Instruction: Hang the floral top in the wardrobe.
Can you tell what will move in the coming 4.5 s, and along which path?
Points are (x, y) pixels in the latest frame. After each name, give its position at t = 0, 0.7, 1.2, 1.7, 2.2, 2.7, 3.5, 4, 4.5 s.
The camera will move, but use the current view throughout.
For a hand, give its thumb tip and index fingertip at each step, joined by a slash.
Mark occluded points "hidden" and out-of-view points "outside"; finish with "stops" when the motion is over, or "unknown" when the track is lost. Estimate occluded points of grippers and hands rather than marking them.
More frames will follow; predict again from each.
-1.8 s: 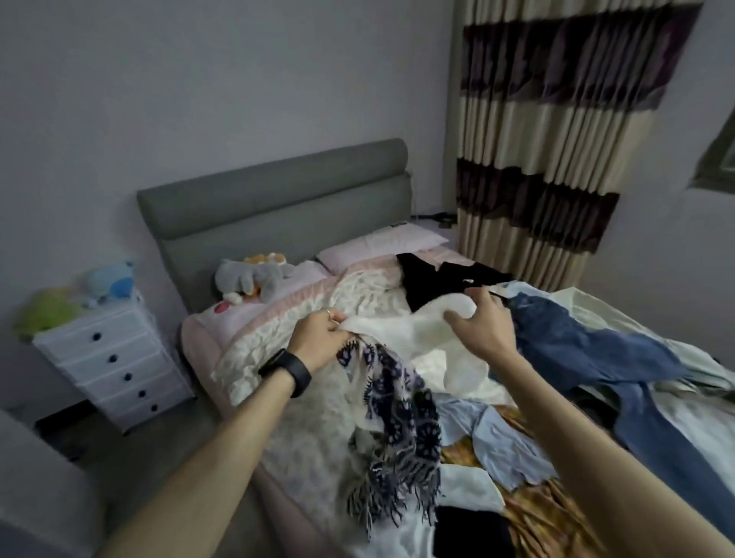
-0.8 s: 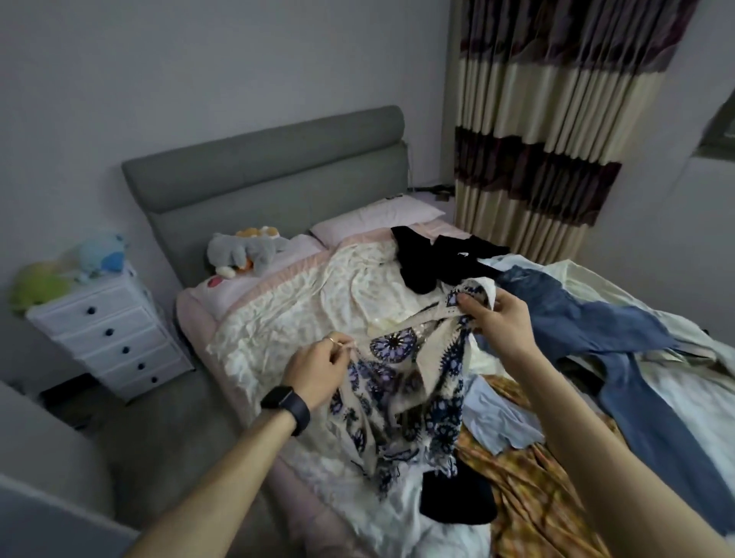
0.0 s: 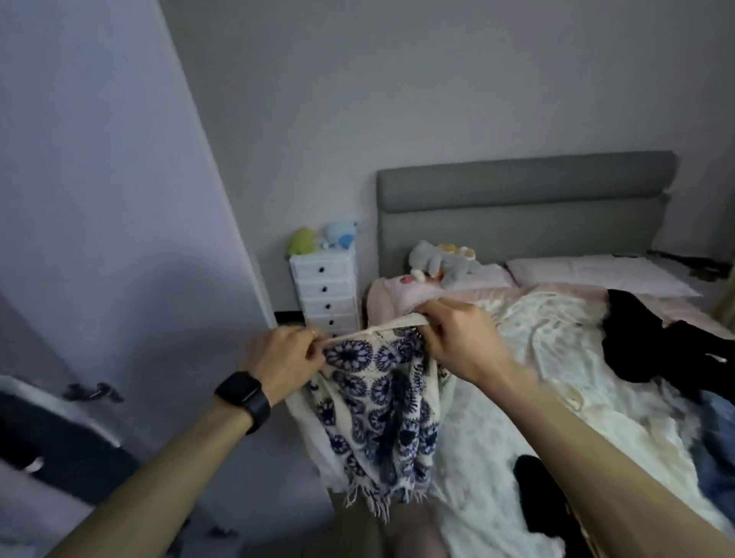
cream and blue floral top: (379, 403) (225, 491) (106, 548) outside outside outside outside hidden hidden
left hand: (319, 348)/(321, 349) (184, 449)/(179, 463) outside outside outside outside outside unknown
right hand: (420, 323)/(412, 317) (252, 376)/(243, 372) (156, 462)/(157, 453) outside outside outside outside outside unknown

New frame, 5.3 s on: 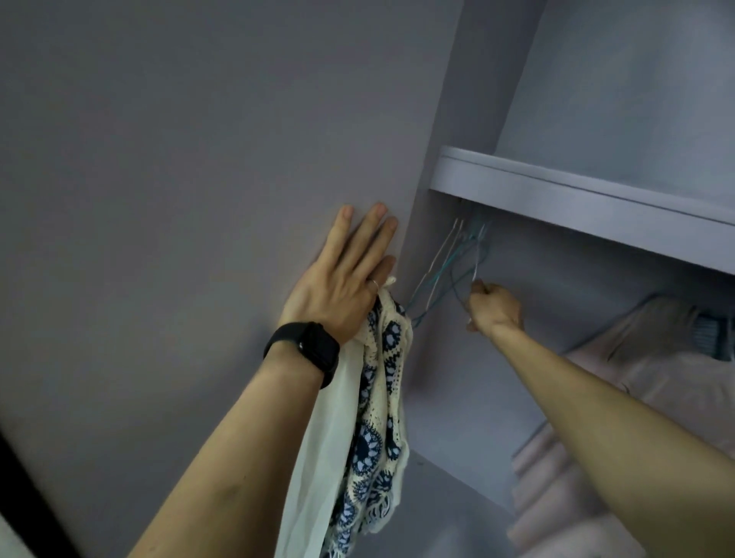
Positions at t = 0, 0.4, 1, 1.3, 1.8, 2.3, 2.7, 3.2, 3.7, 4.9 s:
cream and blue floral top: (356, 420) (363, 414) (414, 482) outside outside outside outside outside outside outside
light blue wire hanger: (471, 270) (522, 270) (574, 398) (604, 462) outside outside outside outside outside outside
left hand: (383, 284)/(406, 239) (381, 277)/(403, 231) (424, 368)/(449, 343) (497, 486)/(503, 452) outside outside (485, 491)/(476, 487) (498, 533)/(479, 529) (517, 527)/(494, 521) outside
right hand: (481, 278)/(470, 303) (535, 273)/(525, 290) (641, 480)/(706, 544) outside outside outside outside outside outside outside

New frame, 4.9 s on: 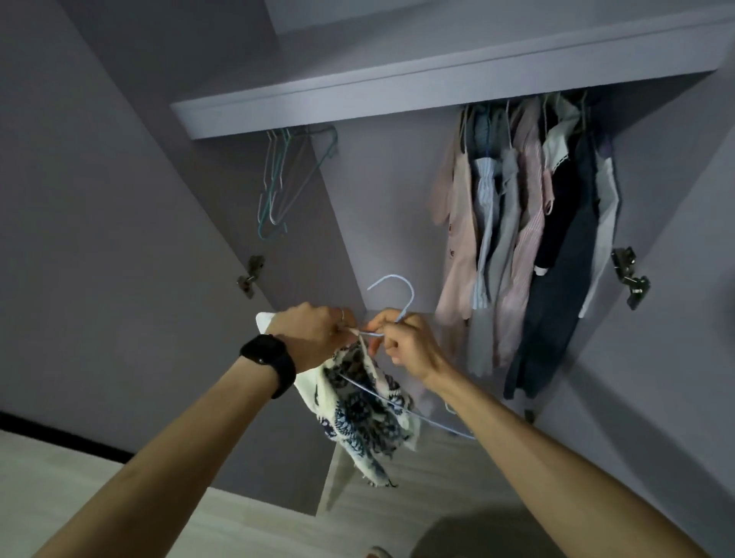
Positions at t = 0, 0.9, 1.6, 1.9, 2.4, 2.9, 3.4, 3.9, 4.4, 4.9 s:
cream and blue floral top: (354, 403) (321, 389) (346, 354) (367, 337) (350, 360) (326, 366) (327, 346) (323, 379) (320, 359) (321, 365)
light blue wire hanger: (385, 351) (353, 350) (304, 293) (339, 284) (324, 294) (312, 281) (340, 278) (312, 303) (305, 294) (318, 311)
left hand: (354, 328)/(354, 325) (322, 327)/(311, 323) (272, 287)/(265, 286) (310, 289)/(303, 293) (294, 291)/(286, 297) (288, 287)/(281, 296) (264, 307)/(255, 309) (303, 287)/(301, 288) (300, 270)/(295, 281) (307, 291)/(306, 299)
right hand: (382, 335)/(368, 336) (357, 332)/(369, 330) (426, 269)/(421, 261) (420, 256)/(416, 256) (402, 261)/(400, 259) (363, 337)/(369, 331) (368, 263)/(381, 270) (337, 295)/(340, 294) (377, 278)/(379, 256) (379, 268)/(377, 271)

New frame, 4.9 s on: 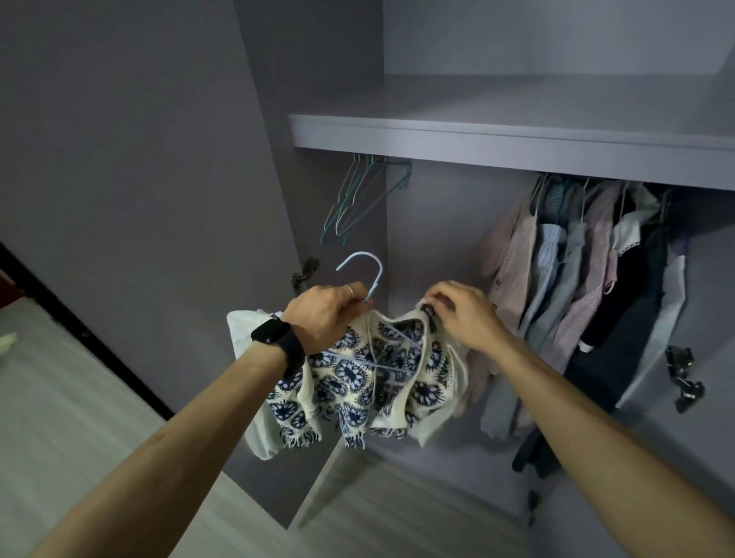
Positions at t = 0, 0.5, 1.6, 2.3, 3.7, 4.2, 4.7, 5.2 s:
cream and blue floral top: (356, 374) (345, 379) (361, 402) (359, 399) (365, 382) (380, 375) (393, 365) (420, 331)
light blue wire hanger: (370, 322) (353, 310) (377, 294) (380, 301) (387, 313) (389, 311) (397, 289) (433, 241)
left hand: (365, 302)/(362, 308) (351, 287)/(351, 291) (378, 283)/(382, 289) (380, 285)/(377, 299) (384, 288)/(390, 295) (384, 287)/(390, 296) (397, 267)/(404, 261) (384, 189)/(387, 135)
right hand: (431, 300)/(428, 302) (411, 316)/(410, 317) (326, 354)/(346, 361) (400, 346)/(406, 350) (433, 308)/(437, 308) (440, 318)/(435, 307) (437, 310)/(443, 313) (461, 275)/(468, 284)

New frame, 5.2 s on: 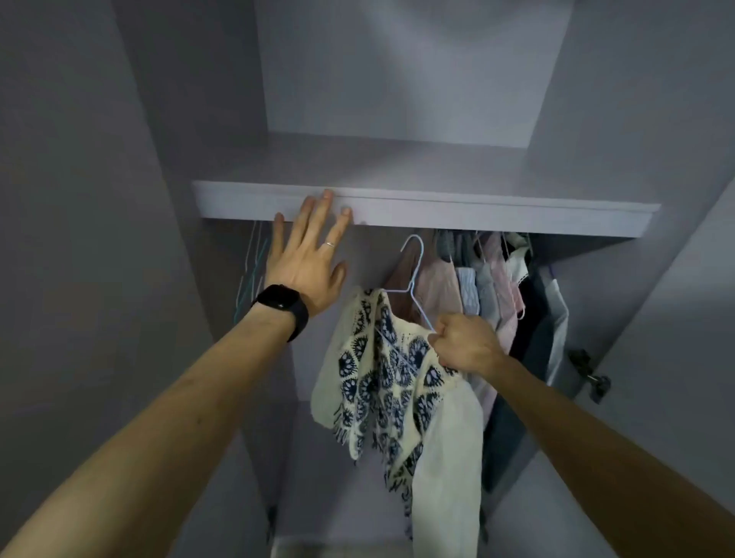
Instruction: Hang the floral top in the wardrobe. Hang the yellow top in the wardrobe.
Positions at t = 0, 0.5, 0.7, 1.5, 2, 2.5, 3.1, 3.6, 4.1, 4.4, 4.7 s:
cream and blue floral top: (400, 397) (408, 357) (400, 339) (404, 322) (415, 317) stops
light blue wire hanger: (408, 305) (408, 283) (414, 269) (420, 248) (425, 244) hidden hidden hidden hidden hidden hidden
left hand: (344, 258)/(343, 203) (358, 233)/(353, 191) (358, 231)/(354, 191) (356, 230)/(351, 193) (367, 250)/(356, 196) (488, 388)/(485, 355) outside outside unknown
right hand: (434, 332)/(443, 339) (417, 307)/(421, 315) (420, 285)/(425, 294) (416, 262)/(434, 267) (459, 306)/(452, 295) (573, 416)/(569, 402) outside unknown

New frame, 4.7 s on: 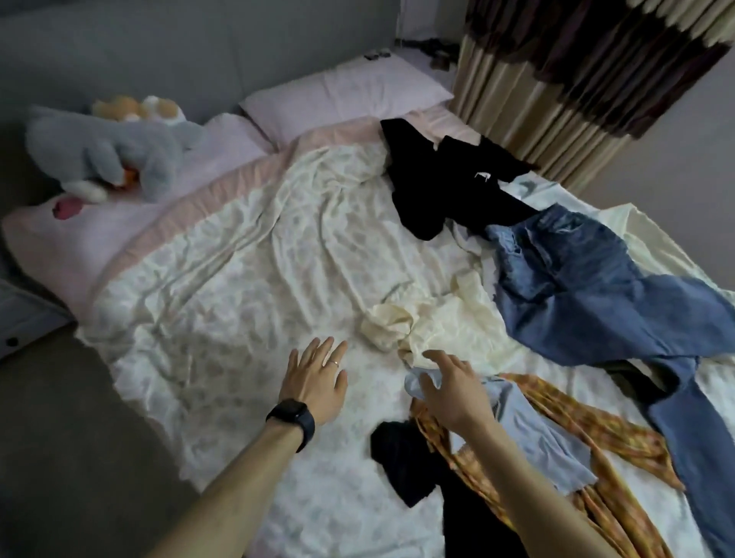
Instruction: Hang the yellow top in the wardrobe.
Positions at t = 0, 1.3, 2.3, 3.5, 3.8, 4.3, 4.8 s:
pale yellow top: (442, 326) (398, 328) hidden hidden hidden hidden hidden
left hand: (341, 366)/(341, 336) (408, 199)/(385, 229) unknown
right hand: (422, 373)/(425, 353) (433, 253)/(418, 252) unknown

